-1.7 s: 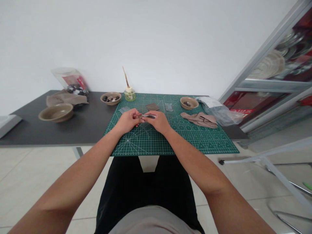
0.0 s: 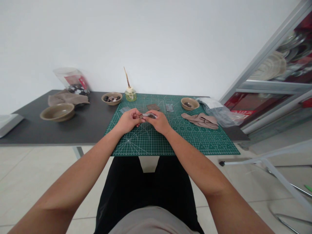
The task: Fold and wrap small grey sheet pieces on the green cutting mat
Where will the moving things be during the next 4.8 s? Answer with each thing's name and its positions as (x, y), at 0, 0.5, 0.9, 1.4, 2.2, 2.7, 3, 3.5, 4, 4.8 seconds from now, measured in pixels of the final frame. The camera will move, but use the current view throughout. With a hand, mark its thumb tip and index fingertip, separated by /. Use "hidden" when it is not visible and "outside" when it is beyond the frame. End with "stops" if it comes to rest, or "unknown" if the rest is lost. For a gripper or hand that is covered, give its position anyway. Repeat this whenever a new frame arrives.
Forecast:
grey sandpaper piece: (147, 115) (148, 115) (150, 113) (147, 115) (148, 114) (147, 114) (148, 114) (147, 114) (150, 115) (146, 122)
right hand: (144, 118)/(144, 117) (144, 117)/(144, 117) (146, 115)/(147, 115) (145, 117)/(146, 117) (145, 117)/(145, 116) (145, 117)/(145, 115) (145, 116)/(146, 115) (145, 117)/(146, 116) (148, 114)/(151, 108) (142, 118)/(145, 119)

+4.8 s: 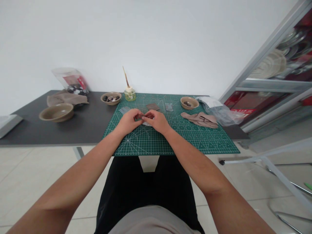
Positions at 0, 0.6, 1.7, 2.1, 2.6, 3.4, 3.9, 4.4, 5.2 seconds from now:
left hand: (143, 120)/(142, 118) (144, 122)/(145, 120) (144, 123)/(145, 120) (144, 122)/(145, 120) (143, 123)/(147, 119) (144, 123)/(148, 120) (144, 124)/(148, 120) stops
right hand: (142, 118)/(144, 118) (145, 121)/(146, 120) (148, 122)/(150, 122) (146, 124)/(150, 124) (147, 123)/(151, 124) (148, 121)/(150, 123) (149, 121)/(151, 122) (149, 121)/(151, 121) (147, 123)/(149, 124)

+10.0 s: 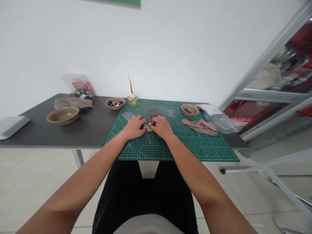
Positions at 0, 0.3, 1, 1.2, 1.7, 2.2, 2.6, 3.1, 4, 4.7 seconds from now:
grey sandpaper piece: (148, 127) (147, 127) (150, 125) (152, 125) (154, 120) (154, 124) (151, 106) (148, 103) (148, 108) (148, 108)
small dark stone: (143, 125) (143, 126) (145, 125) (144, 125) (138, 119) (137, 119) (140, 122) stops
brown sandpaper piece: (154, 113) (154, 113) (154, 113) (154, 113) (154, 113) (154, 113) hidden hidden (153, 113) (161, 111)
left hand: (146, 129)/(147, 125) (146, 129)/(147, 125) (147, 127)/(150, 124) (146, 127)/(147, 125) (141, 121)/(139, 120) (141, 121)/(138, 121) (143, 124)/(141, 124) stops
right hand: (151, 125)/(153, 126) (149, 128)/(152, 129) (149, 127)/(151, 121) (148, 129)/(150, 123) (151, 124)/(151, 116) (150, 124)/(149, 124) (154, 112)/(150, 106) (153, 109)/(151, 104) (152, 112)/(153, 110) (159, 111)/(164, 109)

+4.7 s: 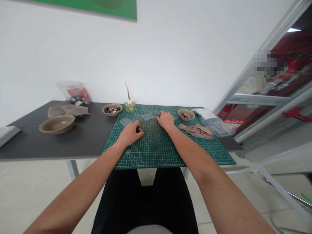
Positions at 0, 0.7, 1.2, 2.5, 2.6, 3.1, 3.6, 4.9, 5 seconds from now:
small dark stone: (138, 129) (139, 130) (136, 126) (126, 121) (125, 121) (124, 121) (133, 122) (136, 125) (136, 125)
blue-grey sandpaper piece: (126, 122) (126, 122) (126, 122) (128, 118) (128, 118) (128, 118) (147, 124) (143, 125) (141, 125)
left hand: (141, 131)/(139, 131) (141, 131)/(140, 131) (139, 127)/(139, 125) (130, 118)/(129, 118) (129, 118)/(128, 118) (130, 118)/(126, 117) (137, 123)/(138, 120) (140, 128)/(138, 129) (140, 128)/(138, 128)
right hand: (157, 116)/(161, 114) (148, 120)/(146, 116) (138, 128)/(133, 124) (127, 122)/(128, 124) (126, 124)/(125, 124) (127, 121)/(128, 122) (152, 127)/(151, 125) (142, 131)/(137, 124) (143, 131)/(136, 124)

